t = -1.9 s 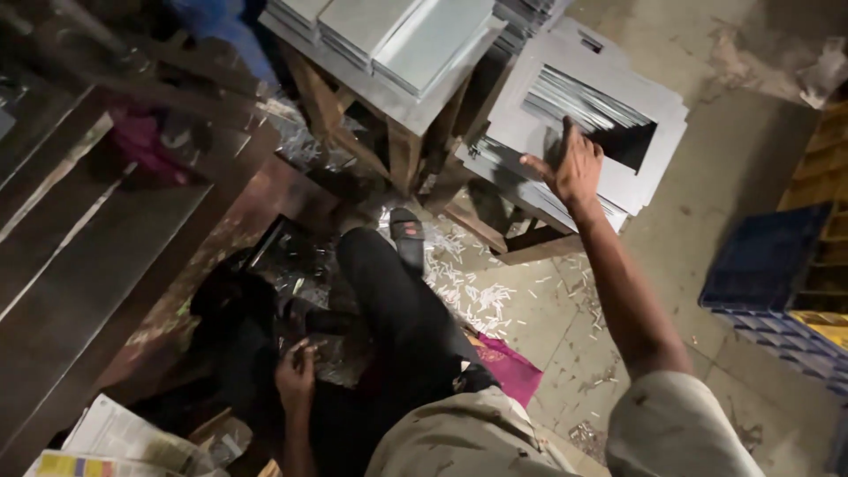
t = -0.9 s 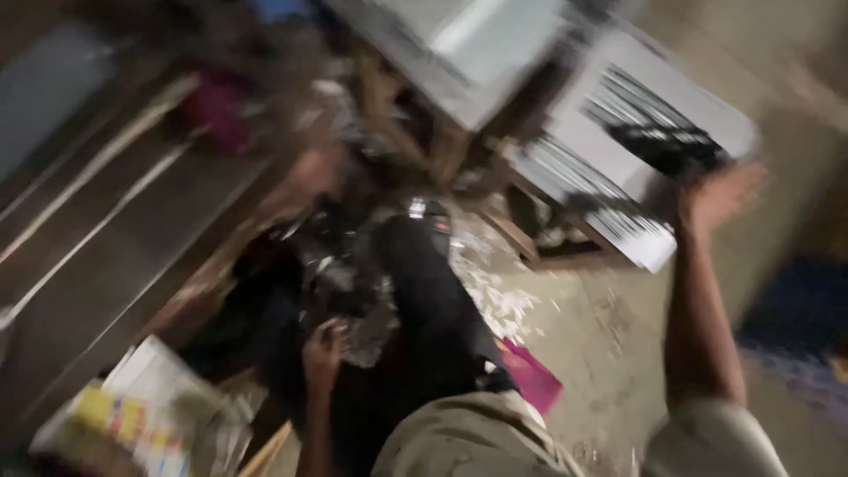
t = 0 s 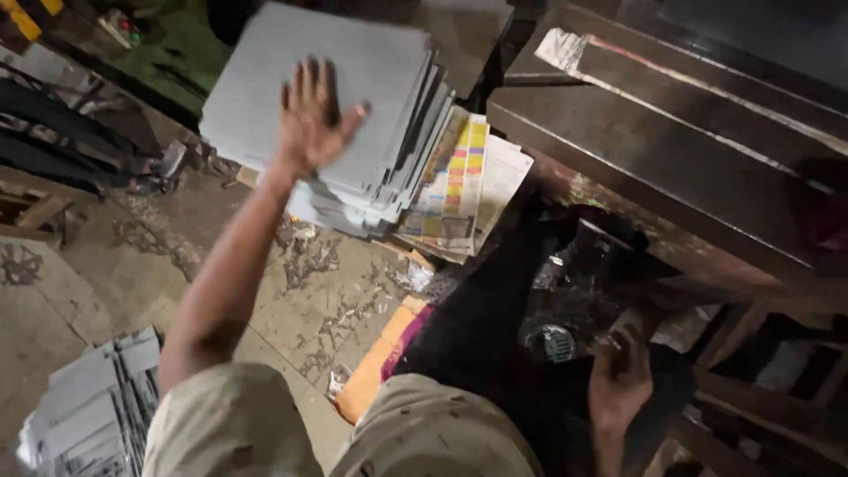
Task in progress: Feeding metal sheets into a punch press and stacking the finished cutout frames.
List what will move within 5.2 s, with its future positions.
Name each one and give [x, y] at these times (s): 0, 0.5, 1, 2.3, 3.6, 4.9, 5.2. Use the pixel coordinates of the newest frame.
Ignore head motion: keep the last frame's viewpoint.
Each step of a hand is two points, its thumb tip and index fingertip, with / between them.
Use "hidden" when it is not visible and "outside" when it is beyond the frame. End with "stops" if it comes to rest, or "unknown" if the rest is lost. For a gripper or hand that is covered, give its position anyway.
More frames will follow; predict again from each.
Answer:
grey metal sheet: [755, 33] [755, 33] [755, 33] [644, 367] outside outside outside
grey metal sheet: [318, 95] [343, 153] [326, 100] [756, 107] [802, 36] stops
left hand: [365, 108]/[322, 61] [344, 234]/[335, 162] [268, 183]/[279, 176] [695, 115]/[671, 119] [614, 283]/[617, 284] [562, 337]/[571, 330] [508, 282]/[520, 248]
right hand: [608, 342]/[622, 334] [593, 338]/[607, 324] [767, 176]/[719, 183] [631, 437]/[638, 428] outside outside [690, 406]/[709, 417]

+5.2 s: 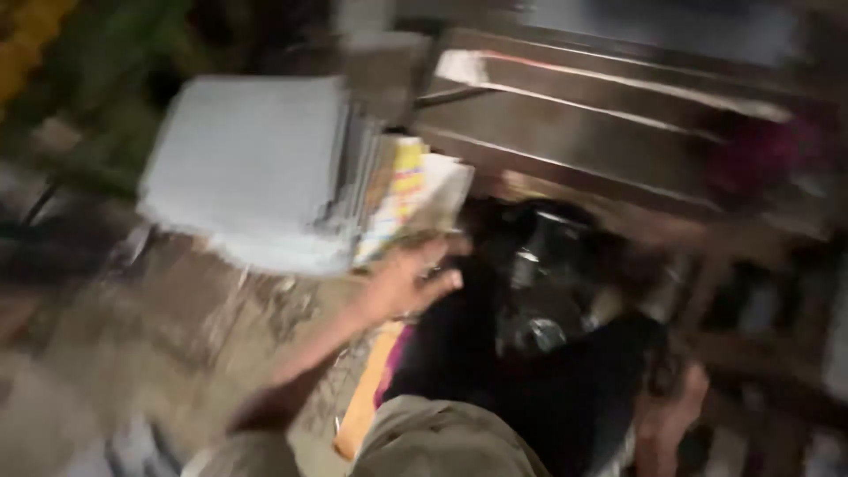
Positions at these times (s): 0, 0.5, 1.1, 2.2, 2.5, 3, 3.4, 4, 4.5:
grey metal sheet: [662, 27] [662, 27] [662, 27] [647, 67] [653, 229] [600, 349] [594, 349] [597, 365] outside
grey metal sheet: [245, 159] [246, 145] [293, 198] [424, 237] [481, 218] [607, 74] [631, 40] [642, 21] [637, 11]
left hand: [449, 276]/[455, 243] [288, 142]/[237, 111] [314, 276]/[276, 205] [374, 273]/[386, 272] [415, 250]/[429, 255] [560, 91]/[562, 89] [612, 45]/[592, 68] [664, 50]/[655, 71] [541, 261]/[541, 253]
right hand: [650, 358]/[669, 363] [563, 326]/[583, 306] [549, 327]/[562, 313] [641, 111]/[628, 117] [606, 306]/[619, 286] [593, 420]/[601, 409] [586, 423]/[596, 408] [612, 426]/[615, 427] outside

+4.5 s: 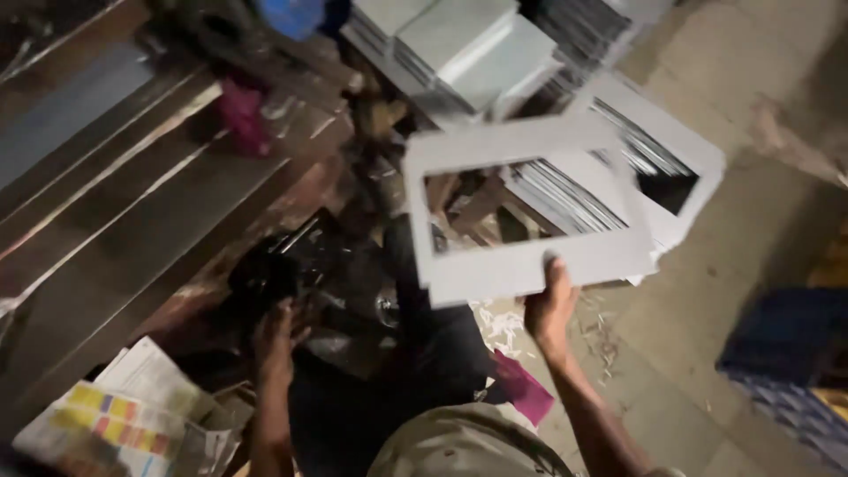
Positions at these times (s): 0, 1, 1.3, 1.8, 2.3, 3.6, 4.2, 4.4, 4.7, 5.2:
grey metal sheet: [527, 205] [632, 153] [557, 165] stops
grey metal sheet: [64, 117] [64, 117] [64, 117] [64, 117] [64, 117] [74, 112] [187, 176] [328, 196] [389, 266] [397, 291]
grey metal sheet: outside outside outside outside outside [144, 475] [142, 444] [150, 399] [82, 265] [36, 156]
left hand: [285, 311]/[282, 303] [324, 330]/[322, 322] [333, 335]/[331, 326] outside outside outside outside outside/[110, 474] [43, 358]/[61, 333] [21, 177]/[46, 193]
right hand: [557, 264]/[544, 266] [556, 180]/[599, 142] [557, 183]/[591, 155] [349, 298]/[357, 280] [325, 332]/[315, 314] [71, 108]/[85, 173] [247, 241]/[234, 230] [362, 257]/[357, 249] [439, 301]/[428, 289] [439, 321]/[441, 308]

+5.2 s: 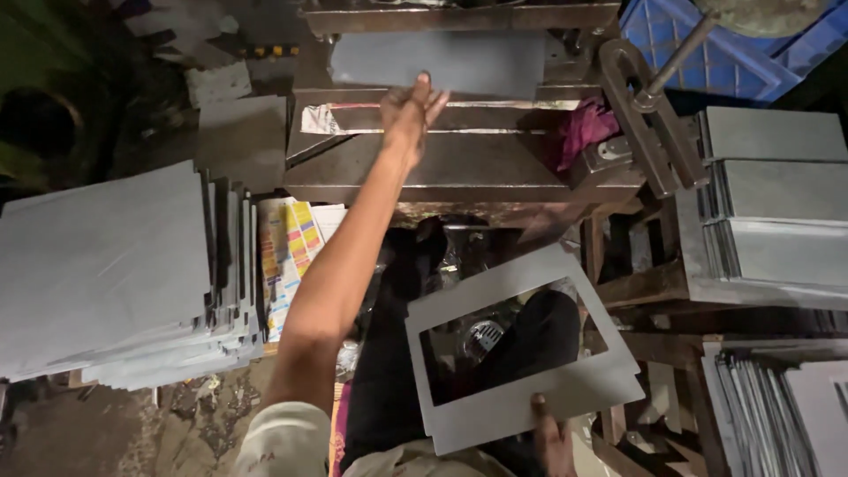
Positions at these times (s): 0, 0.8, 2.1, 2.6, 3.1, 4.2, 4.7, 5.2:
grey metal sheet: [519, 344] [695, 396] outside outside outside stops
grey metal sheet: [101, 262] hidden hidden hidden hidden [134, 286] [136, 301] [268, 280]
left hand: [424, 74]/[421, 91] [461, 236]/[467, 235] [442, 312]/[444, 306] [443, 315]/[440, 309] [450, 325]/[453, 318] [171, 276]/[93, 259] [146, 347]/[116, 322] [159, 351]/[179, 330]
right hand: [537, 404]/[542, 394] [668, 461]/[640, 436] [796, 412]/outside outside outside [467, 335]/[464, 326] [457, 345]/[455, 333] [484, 155]/[468, 173]

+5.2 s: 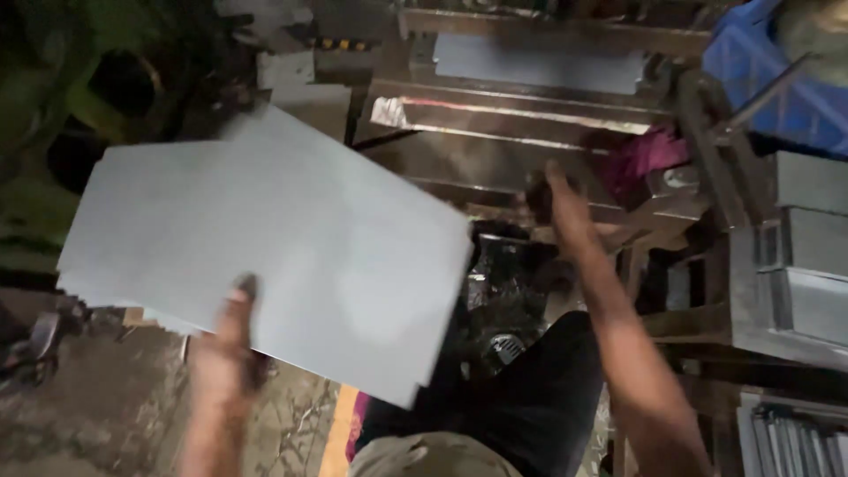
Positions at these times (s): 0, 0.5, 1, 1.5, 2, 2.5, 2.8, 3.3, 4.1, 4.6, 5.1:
grey metal sheet: [537, 62] [537, 62] [567, 240] [540, 342] [539, 349] [640, 399] outside outside outside stops
grey metal sheet: [331, 252] [380, 293] [397, 225] [510, 85] [527, 62] [535, 48] stops
grey metal sheet: [139, 219] [139, 219] [139, 219] [139, 219] [139, 219] [139, 219] [139, 219] [139, 219] [139, 219] [139, 219] [166, 190]
left hand: [239, 296]/[252, 282] [336, 320]/[340, 316] [337, 260]/[339, 251] [488, 107]/[494, 107] [519, 63]/[513, 84] [546, 192]/[549, 193] [495, 289]/[495, 287] [485, 309]/[489, 304] [482, 315]/[484, 309] [418, 296]/[412, 265] [207, 185]/[155, 163]
right hand: [551, 166]/[531, 181] [531, 70]/[500, 97] [550, 313]/[558, 292] [552, 401]/[554, 388] [555, 404]/[561, 400] [640, 472]/[635, 458] outside outside [716, 413]/[752, 416] [478, 330]/[481, 322] [496, 312]/[499, 306]

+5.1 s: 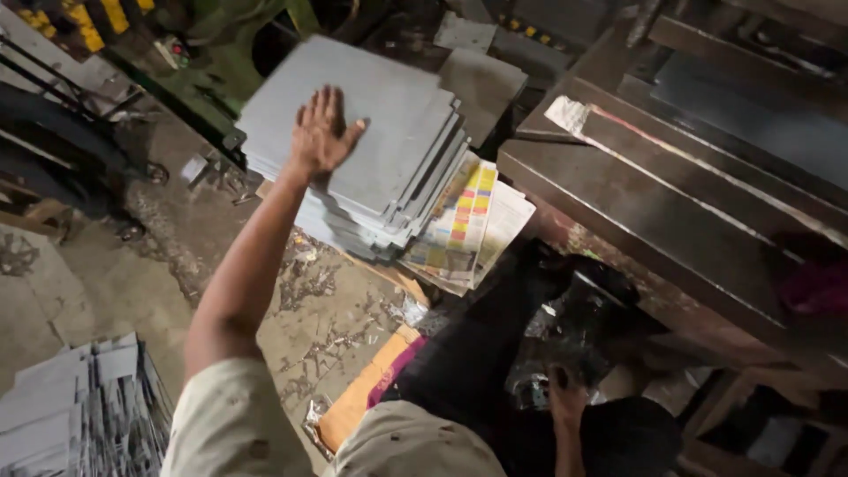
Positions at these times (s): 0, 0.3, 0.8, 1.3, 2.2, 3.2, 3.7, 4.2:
grey metal sheet: [755, 113] [755, 113] [755, 113] [755, 113] [698, 261] [570, 416] outside outside
grey metal sheet: [342, 117] [354, 151] [356, 176] [428, 197] [494, 240] [722, 127] [734, 113] [734, 113]
left hand: [365, 120]/[333, 82] [399, 179]/[354, 133] [330, 228]/[327, 184] [361, 225]/[357, 201] [440, 268]/[437, 276] [773, 138]/[748, 158] [720, 265]/[720, 270] [554, 350]/[555, 348]
right hand: [550, 365]/[556, 360] [552, 367]/[556, 362] [546, 370]/[549, 364] [690, 292]/[686, 288] [643, 332]/[673, 323] outside outside outside

